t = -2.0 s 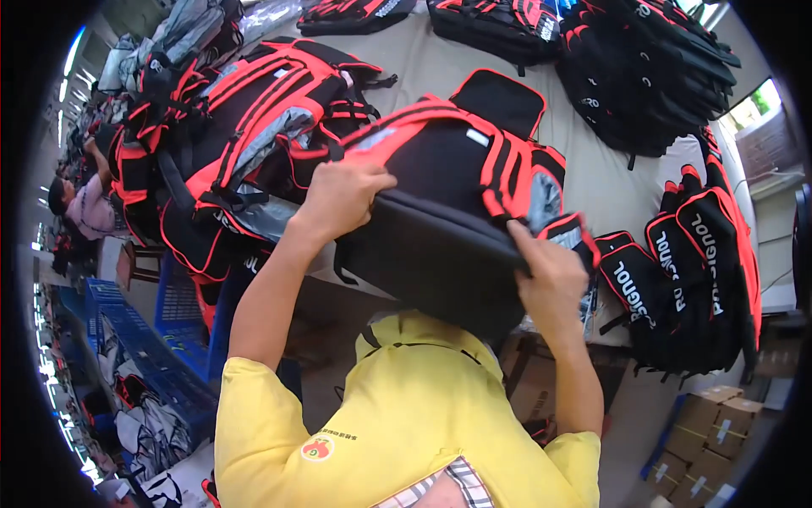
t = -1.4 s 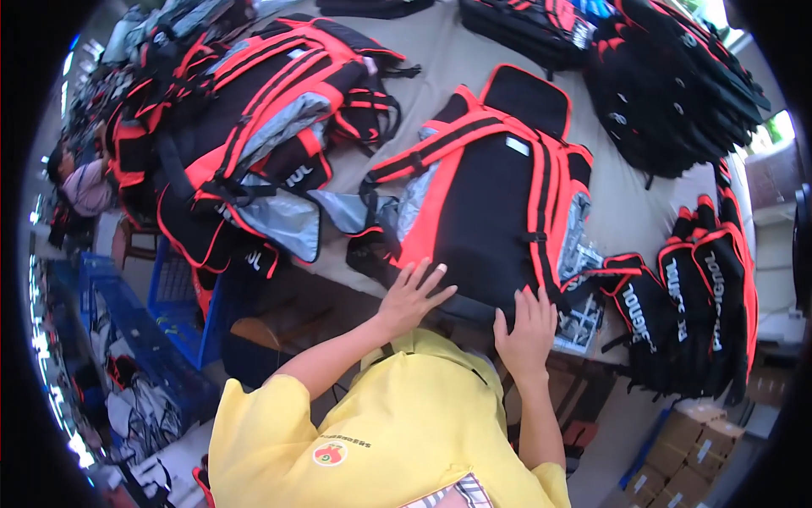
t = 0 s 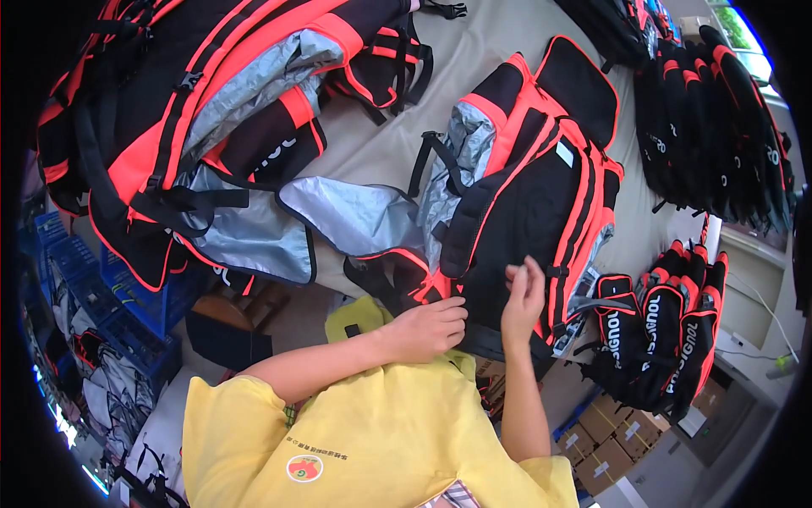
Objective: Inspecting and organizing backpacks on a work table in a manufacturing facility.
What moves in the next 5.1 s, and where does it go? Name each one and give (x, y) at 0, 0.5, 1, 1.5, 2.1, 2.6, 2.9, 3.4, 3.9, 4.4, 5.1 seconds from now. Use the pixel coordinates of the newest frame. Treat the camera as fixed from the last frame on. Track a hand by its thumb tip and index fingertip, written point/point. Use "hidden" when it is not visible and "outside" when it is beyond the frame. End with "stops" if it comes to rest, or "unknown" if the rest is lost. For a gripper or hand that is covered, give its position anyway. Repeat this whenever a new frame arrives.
red and black backpack: (518, 218) (515, 208) (512, 202) (533, 208) (527, 207) (501, 199) (511, 204) (520, 206) (519, 201) (535, 191) (514, 207)
left hand: (448, 343)/(457, 332) (419, 286)/(438, 241) (412, 279)/(400, 261) (573, 265)/(561, 210) (438, 323)/(423, 292) (402, 308)/(402, 279) (399, 305)/(400, 277) (501, 209)/(506, 157) (504, 170)/(515, 142) (501, 184)/(508, 156) (477, 190)/(482, 158)
right hand: (518, 272)/(525, 258) (540, 264)/(567, 235) (536, 265)/(566, 248) (523, 274)/(547, 255) (535, 277)/(562, 264) (534, 267)/(559, 255) (528, 268)/(556, 252) (523, 259)/(552, 243) (592, 179)/(594, 174) (504, 88)/(507, 94) (575, 203)/(577, 204)

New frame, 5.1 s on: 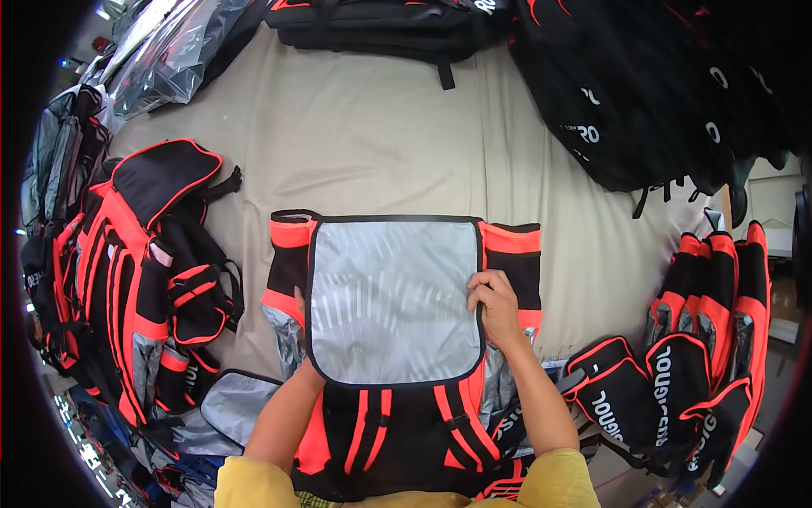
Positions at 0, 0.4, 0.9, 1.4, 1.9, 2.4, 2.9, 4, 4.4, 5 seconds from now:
red and black backpack: (398, 343) (400, 351) (399, 354) (393, 354) (376, 384) (393, 368) (378, 368) (367, 426) (377, 410) (384, 419)
left hand: (370, 327)/(360, 293) (378, 309)/(367, 271) (371, 306)/(358, 268) (362, 300)/(351, 273) (326, 390)/(301, 351) (322, 302)/(308, 266) (283, 297)/(313, 282) (401, 325)/(395, 275) (402, 308)/(404, 265) (386, 299)/(355, 236)
right hand: (478, 301)/(477, 304) (474, 292)/(476, 295) (472, 226)/(466, 227) (447, 442)/(474, 416) (528, 341)/(514, 322) (527, 310)/(487, 294) (519, 312)/(479, 299) (381, 505)/(389, 481) (378, 487)/(381, 467) outside/(397, 503)

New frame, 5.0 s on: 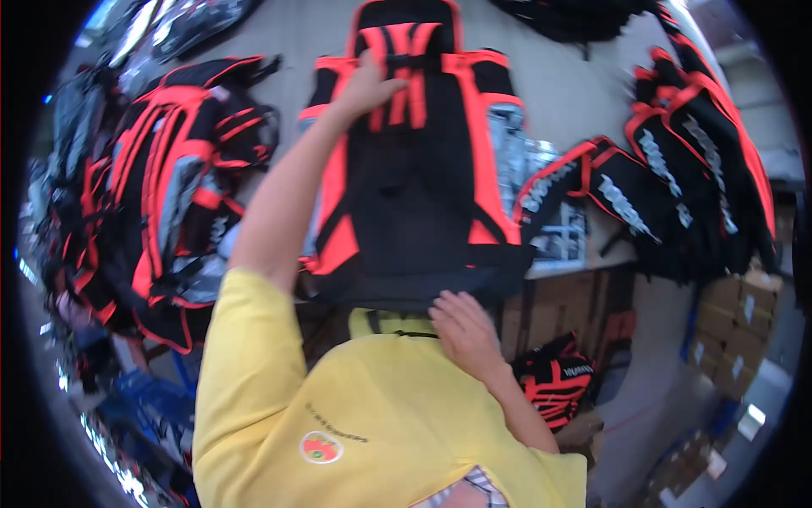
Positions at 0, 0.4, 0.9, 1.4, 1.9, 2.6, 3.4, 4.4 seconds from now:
red and black backpack: (412, 171) (426, 170) (408, 192) (438, 218) (454, 228) (398, 178) (416, 171) (438, 161)
left hand: (404, 84)/(379, 52) (298, 228)/(281, 220) (283, 301)/(270, 285) (256, 333)/(248, 302) (194, 274)/(166, 238) (283, 108)/(295, 80) (347, 207)/(352, 196) (478, 226)/(476, 201)
right hand: (438, 323)/(437, 308) (545, 292)/(545, 283) (565, 258)/(564, 257) (641, 271)/(631, 251) (635, 232)/(633, 205) outside outside (515, 248)/(520, 235)

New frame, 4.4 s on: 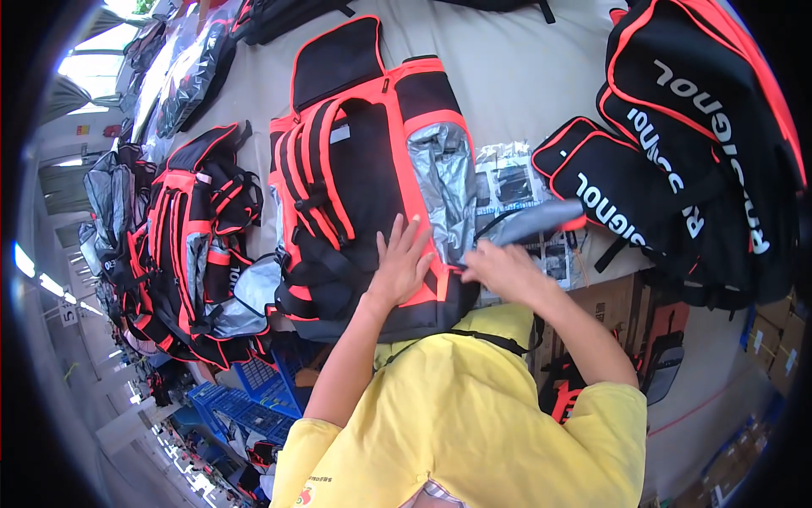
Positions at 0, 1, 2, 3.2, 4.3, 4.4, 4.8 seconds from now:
red and black backpack: (370, 203) (375, 186) (378, 184) (372, 206) (230, 247) (274, 248) (300, 252)
left hand: (430, 257)/(428, 230) (443, 214)/(440, 215) (432, 196)/(439, 208) (367, 246)/(360, 223) (300, 329)/(324, 312) (360, 337)/(381, 340) (267, 313)/(257, 306)
right hand: (465, 279)/(475, 262) (522, 325)/(522, 321) (491, 292)/(491, 288) (501, 171)/(510, 181) (316, 362)/(265, 317) (359, 324)/(317, 288) (392, 329)/(387, 293)

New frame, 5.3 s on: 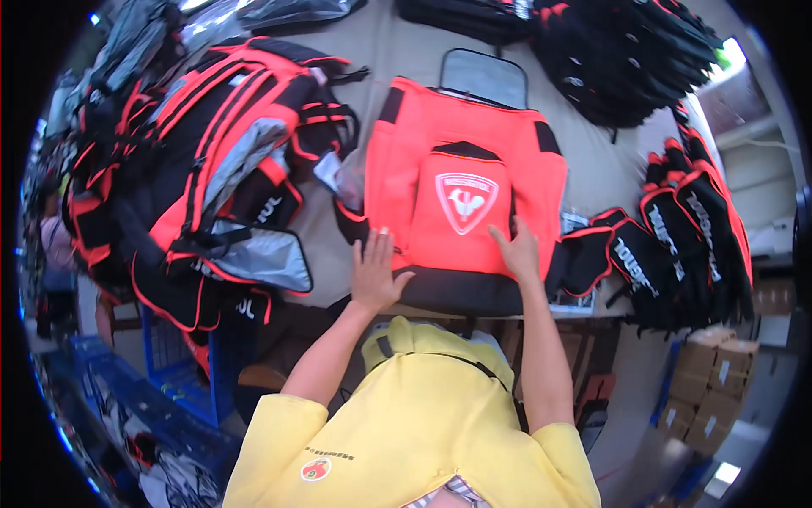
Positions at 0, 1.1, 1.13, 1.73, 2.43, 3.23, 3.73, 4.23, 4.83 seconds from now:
left hand: (412, 274)/(390, 235) (456, 257)/(457, 248) (456, 256)/(457, 247) (453, 253)/(451, 249) (415, 289)/(412, 272) (468, 297)/(472, 261) (471, 301)/(472, 267) (450, 313)/(448, 297) (457, 199)/(455, 194)
right hand: (493, 227)/(514, 219) (489, 340)/(479, 328) (489, 340)/(479, 328) (485, 337)/(475, 326) (485, 333)/(478, 324) (448, 196)/(457, 179) (463, 205)/(469, 189) (481, 297)/(495, 302) (451, 311)/(481, 298)

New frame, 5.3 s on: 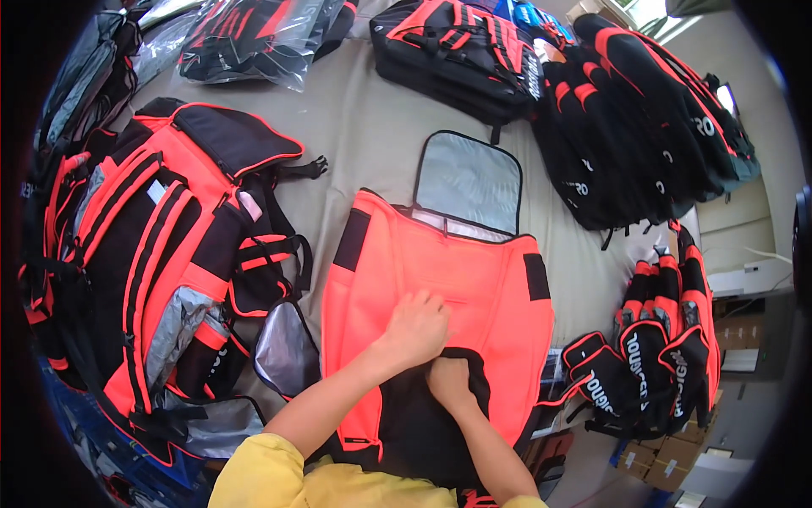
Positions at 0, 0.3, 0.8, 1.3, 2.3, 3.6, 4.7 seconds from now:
red and black backpack: (434, 330) (435, 329) (440, 326) (434, 329) (440, 330) (452, 361) (449, 335)
left hand: (449, 336)/(442, 315) (444, 316)/(442, 280) (432, 311)/(430, 283) (440, 310)/(434, 281) (463, 323)/(459, 319) (414, 396)/(420, 387) (424, 371)/(421, 334)
right hand: (432, 360)/(436, 357) (461, 275)/(473, 277) (424, 265)/(434, 258) (481, 266)/(490, 263) (484, 305)/(489, 294) (450, 395)/(471, 395) outside

